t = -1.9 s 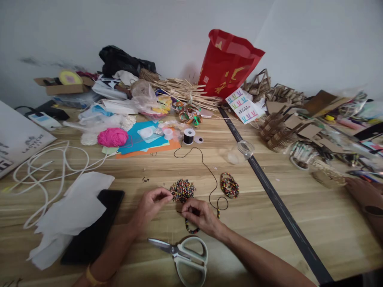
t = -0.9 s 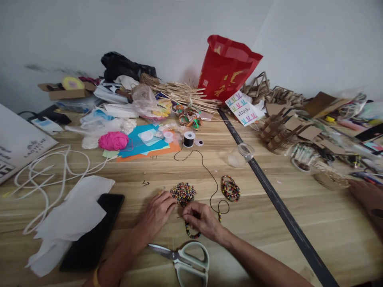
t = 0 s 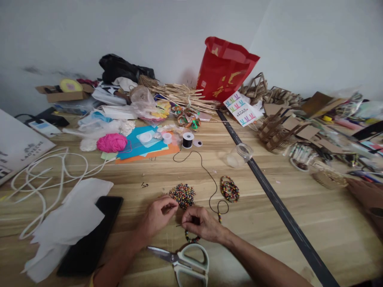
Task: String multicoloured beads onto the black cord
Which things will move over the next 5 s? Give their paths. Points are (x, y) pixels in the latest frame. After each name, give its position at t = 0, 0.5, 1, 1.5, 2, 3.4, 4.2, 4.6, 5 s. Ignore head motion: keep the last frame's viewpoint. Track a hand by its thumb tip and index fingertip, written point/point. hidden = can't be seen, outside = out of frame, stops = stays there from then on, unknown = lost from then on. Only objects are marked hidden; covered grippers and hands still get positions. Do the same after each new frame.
left hand: (174, 207)/(178, 209) (177, 216)/(179, 216) (178, 220)/(178, 218) stops

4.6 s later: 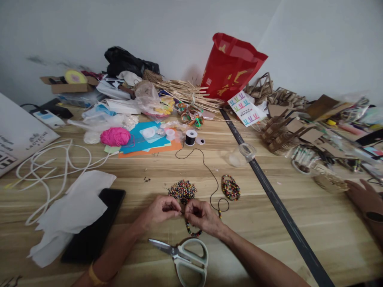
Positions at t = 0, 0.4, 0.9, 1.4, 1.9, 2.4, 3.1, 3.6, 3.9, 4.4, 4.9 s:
black cord strung with multicoloured beads: (190, 231) (190, 231) (190, 231) (190, 232) (190, 231) (190, 231) (193, 232) (198, 231) (200, 230) stops
left hand: (181, 216)/(179, 213) (181, 216)/(179, 213) (181, 216)/(180, 213) (180, 216)/(182, 214) (182, 218)/(179, 214) (183, 216)/(181, 217) (185, 210)/(183, 212) (192, 221)/(185, 221) (190, 219)/(183, 219) stops
right hand: (185, 217)/(187, 218) (186, 218)/(188, 218) (186, 218)/(187, 219) (186, 218)/(188, 219) (184, 218)/(187, 219) (183, 217)/(185, 217) (185, 217)/(185, 218) (189, 214)/(188, 213) (216, 210)/(214, 212) (222, 209)/(217, 210) (223, 213)/(221, 215)

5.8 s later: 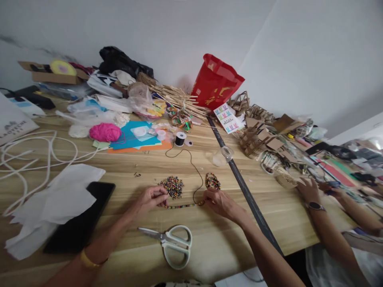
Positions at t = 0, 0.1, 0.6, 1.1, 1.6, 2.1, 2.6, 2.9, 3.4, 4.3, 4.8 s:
black cord strung with multicoloured beads: (183, 206) (183, 205) (181, 206) (170, 212) (158, 219) (156, 222) (157, 221) (158, 222) (159, 222) (167, 213) (165, 217)
left hand: (169, 197)/(166, 198) (169, 196)/(166, 198) (169, 195)/(164, 198) (167, 198)/(163, 201) (170, 203)/(168, 206) (174, 207)/(169, 207) (174, 207)/(169, 206) (176, 206)/(171, 205) (171, 200)/(167, 203) (162, 189)/(157, 192) (174, 200)/(168, 202)
right hand: (209, 200)/(206, 202) (210, 200)/(207, 202) (204, 200)/(202, 204) (189, 204)/(186, 206) (174, 204)/(173, 208) (173, 206)/(176, 206) (174, 206)/(172, 204) (176, 204)/(172, 206) (178, 204)/(174, 207) (186, 204)/(185, 205) (179, 208)/(179, 210)

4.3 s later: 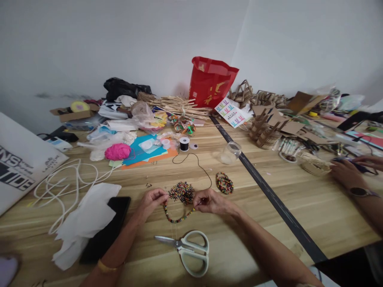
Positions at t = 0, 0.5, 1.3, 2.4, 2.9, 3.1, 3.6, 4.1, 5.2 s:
black cord strung with multicoloured beads: (178, 220) (176, 225) (174, 225) (178, 222) (181, 216) (181, 213) (182, 206) (182, 200) (185, 228)
left hand: (170, 196)/(167, 200) (183, 207)/(178, 209) (185, 214)/(181, 216) (181, 206)/(179, 210) (173, 199)/(171, 203) (171, 198)/(170, 202) (167, 197)/(163, 201) (162, 192)/(159, 197) (190, 212)/(188, 216)
right hand: (196, 209)/(195, 210) (188, 214)/(189, 216) (184, 212)/(182, 212) (192, 204)/(191, 206) (201, 199)/(200, 201) (203, 199)/(202, 201) (206, 197)/(205, 199) (210, 198)/(207, 199) (193, 211)/(194, 214)

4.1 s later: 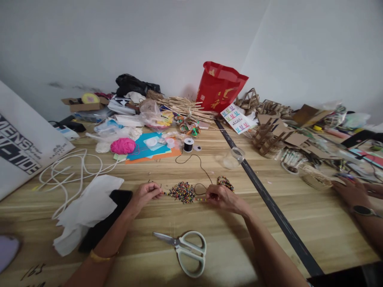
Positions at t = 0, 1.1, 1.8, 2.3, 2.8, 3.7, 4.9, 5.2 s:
black cord strung with multicoloured beads: (184, 199) (185, 227) (180, 228) (179, 227) stops
left hand: (165, 189)/(161, 193) (191, 211)/(188, 215) (187, 211)/(184, 220) (186, 210)/(185, 219) (186, 214)/(186, 213) (186, 214)/(185, 215) (185, 210)/(183, 212) (186, 209)/(182, 212)
right hand: (211, 200)/(208, 201) (194, 211)/(194, 214) (187, 211)/(186, 210) (188, 210)/(187, 210) (188, 211)/(188, 211) (185, 211)/(189, 213) (184, 208)/(183, 209) (185, 207)/(185, 211)

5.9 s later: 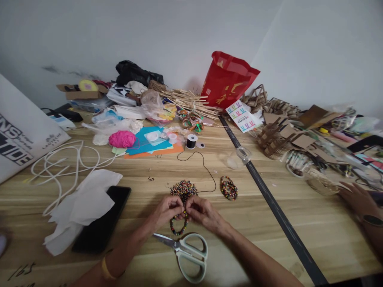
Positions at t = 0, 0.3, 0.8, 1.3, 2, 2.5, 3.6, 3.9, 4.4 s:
black cord strung with multicoloured beads: (178, 227) (178, 227) (176, 227) (177, 226) (176, 226) (176, 226) (192, 214) (191, 213) (193, 210)
left hand: (187, 209)/(184, 212) (187, 210)/(183, 212) (186, 212)/(180, 213) (186, 212)/(181, 213) (186, 212)/(180, 213) (186, 215)/(180, 212) (188, 215)/(190, 223) (187, 214)/(189, 219) (186, 209)/(186, 213)
right hand: (186, 209)/(187, 213) (187, 209)/(187, 213) (183, 222)/(181, 226) (186, 219)/(187, 214) (183, 220)/(182, 221) (183, 221)/(184, 222) (192, 214)/(189, 214) (192, 210)/(191, 211) (195, 206)/(196, 208)

